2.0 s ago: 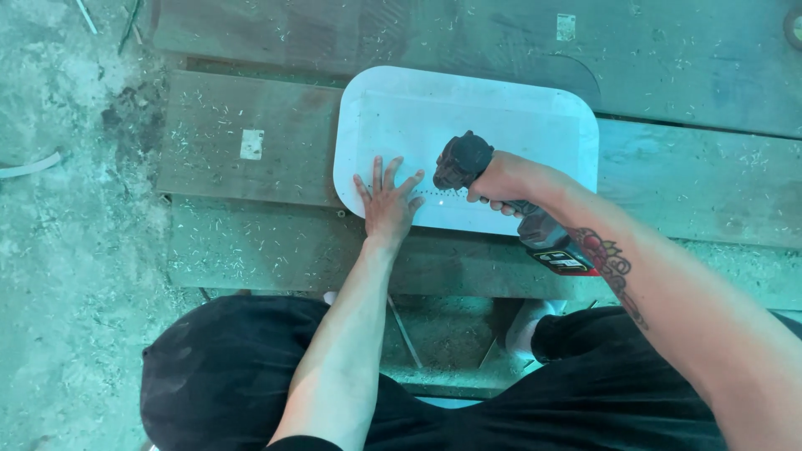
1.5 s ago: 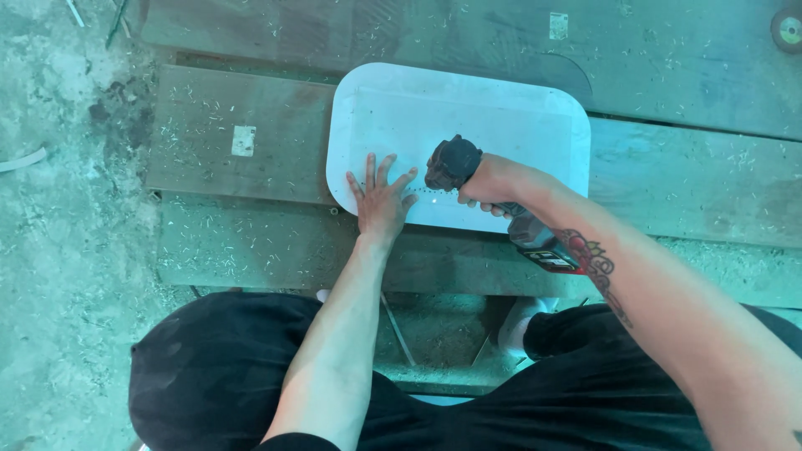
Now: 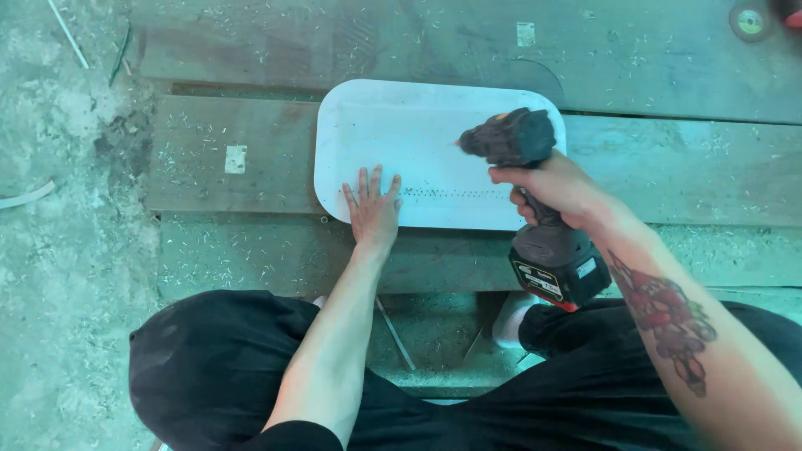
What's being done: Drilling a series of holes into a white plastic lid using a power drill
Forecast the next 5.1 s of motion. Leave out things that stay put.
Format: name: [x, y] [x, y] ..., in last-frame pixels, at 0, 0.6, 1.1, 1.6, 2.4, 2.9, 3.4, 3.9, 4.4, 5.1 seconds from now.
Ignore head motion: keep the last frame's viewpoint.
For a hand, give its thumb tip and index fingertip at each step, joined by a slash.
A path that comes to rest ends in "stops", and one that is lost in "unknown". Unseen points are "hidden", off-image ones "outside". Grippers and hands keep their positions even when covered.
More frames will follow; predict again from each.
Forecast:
black and red cordless power drill: [536, 188] [659, 212] [628, 205] [538, 179] [705, 137] [584, 147] [478, 187] [476, 192] stops
left hand: [398, 202]/[401, 180] [445, 219]/[427, 177] [483, 255]/[482, 248] [425, 182]/[382, 164] [443, 217]/[438, 175] [345, 170]/[323, 152] [373, 207]/[358, 173] [374, 209]/[372, 172] unknown
right hand: [492, 176]/[504, 184] [637, 180]/[634, 179] [608, 153]/[601, 194] [490, 161]/[514, 198] [682, 97]/[684, 85] [538, 137]/[559, 167] [443, 188]/[462, 198] [446, 193]/[456, 199] [434, 189]/[454, 194] [431, 194]/[450, 199]

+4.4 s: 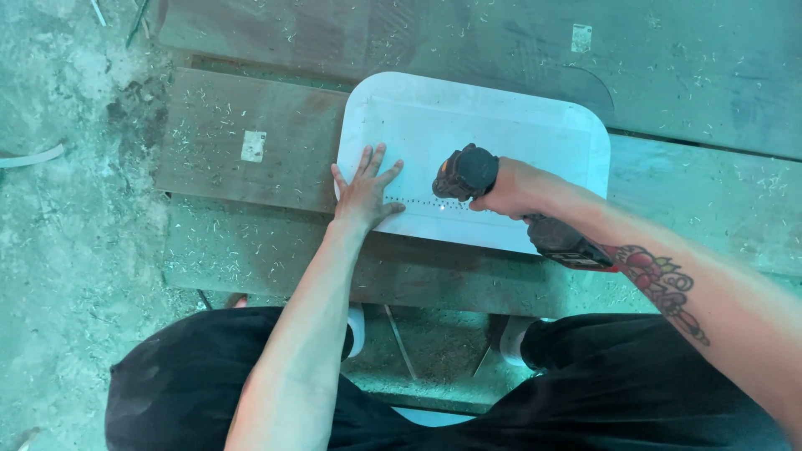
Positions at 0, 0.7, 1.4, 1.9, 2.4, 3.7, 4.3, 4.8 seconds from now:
right hand: [470, 196]/[492, 206] [466, 202]/[487, 210] [461, 202]/[484, 212] [462, 197]/[483, 201] [466, 197]/[480, 195] [470, 195]/[487, 183] [471, 197]/[485, 194] [474, 201]/[487, 196]

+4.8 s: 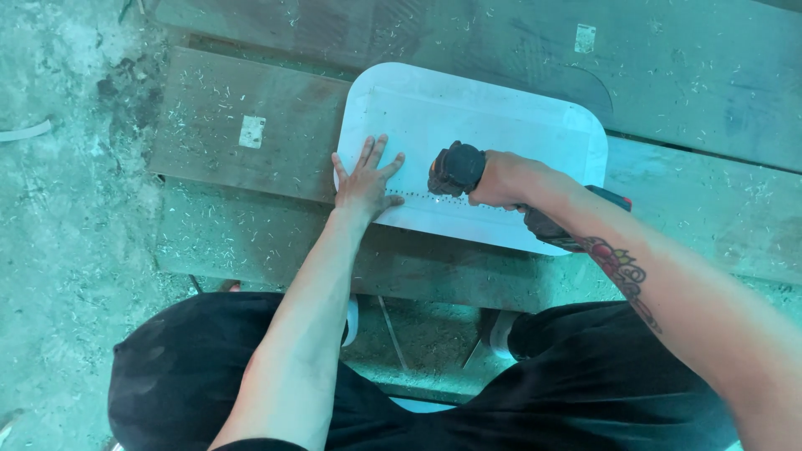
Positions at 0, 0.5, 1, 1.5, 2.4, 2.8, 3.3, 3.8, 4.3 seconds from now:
right hand: [471, 192]/[484, 187] [454, 189]/[476, 198] [464, 193]/[480, 196] [479, 190]/[493, 192] [469, 195]/[477, 196] [471, 195]/[478, 197] [453, 191]/[467, 199] stops

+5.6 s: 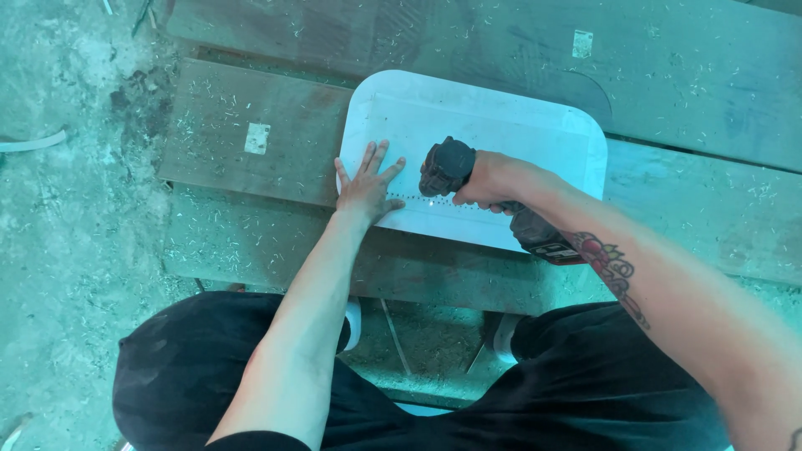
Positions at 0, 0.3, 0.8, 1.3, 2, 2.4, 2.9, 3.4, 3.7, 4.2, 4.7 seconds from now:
right hand: [455, 195]/[470, 201] [460, 201]/[475, 202] [455, 194]/[469, 195] [460, 199]/[473, 204] [461, 201]/[474, 203] [461, 198]/[475, 198] [454, 191]/[469, 193] [454, 192]/[468, 192] [455, 191]/[468, 193] [455, 190]/[465, 182] [437, 200]/[461, 192]

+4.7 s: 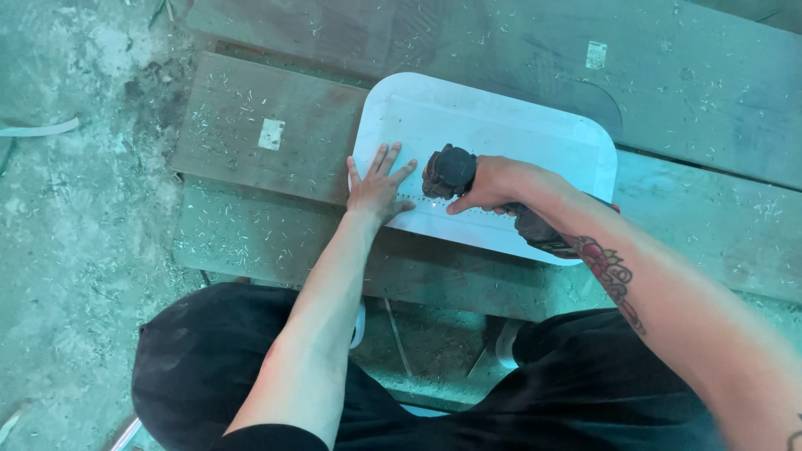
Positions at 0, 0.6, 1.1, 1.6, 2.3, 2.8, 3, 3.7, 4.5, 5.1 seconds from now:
right hand: [448, 203]/[471, 196] [460, 197]/[478, 199] [464, 201]/[481, 204] [460, 192]/[476, 196] [463, 196]/[474, 196] [459, 195]/[473, 196] [458, 193]/[472, 192] [459, 191]/[471, 196] [454, 192]/[466, 191] [453, 196]/[469, 198]

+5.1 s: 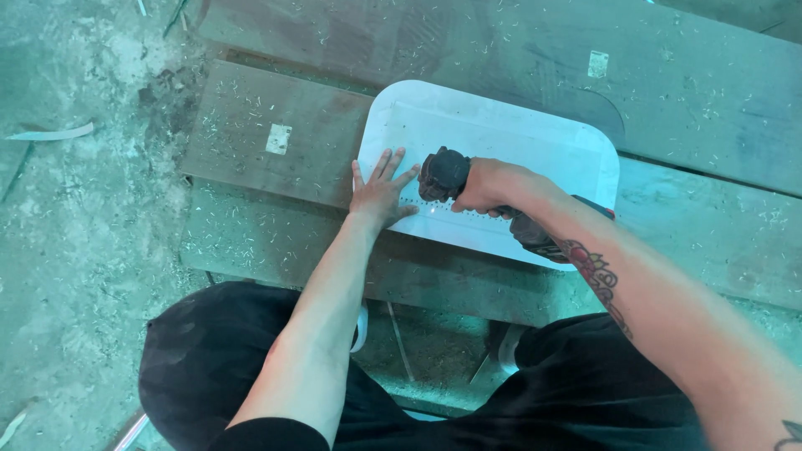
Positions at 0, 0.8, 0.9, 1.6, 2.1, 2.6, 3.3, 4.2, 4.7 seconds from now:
black and red cordless power drill: [490, 203] [493, 202] [493, 203] [516, 191] outside outside [692, 219] [547, 214] [495, 214]
left hand: [415, 209]/[417, 168] [414, 210]/[417, 168] [413, 210]/[417, 166] [414, 210]/[418, 169] [471, 255]/[458, 211] [501, 256]/[500, 211] [415, 210]/[402, 176] [393, 197]/[378, 193] [405, 206]/[404, 169]
right hand: [455, 202]/[471, 204] [449, 199]/[468, 199] [452, 202]/[470, 200] [471, 189]/[490, 190] outside [796, 203]/[792, 199] [638, 196]/[648, 211] [490, 207]/[526, 229] [463, 209]/[476, 220]

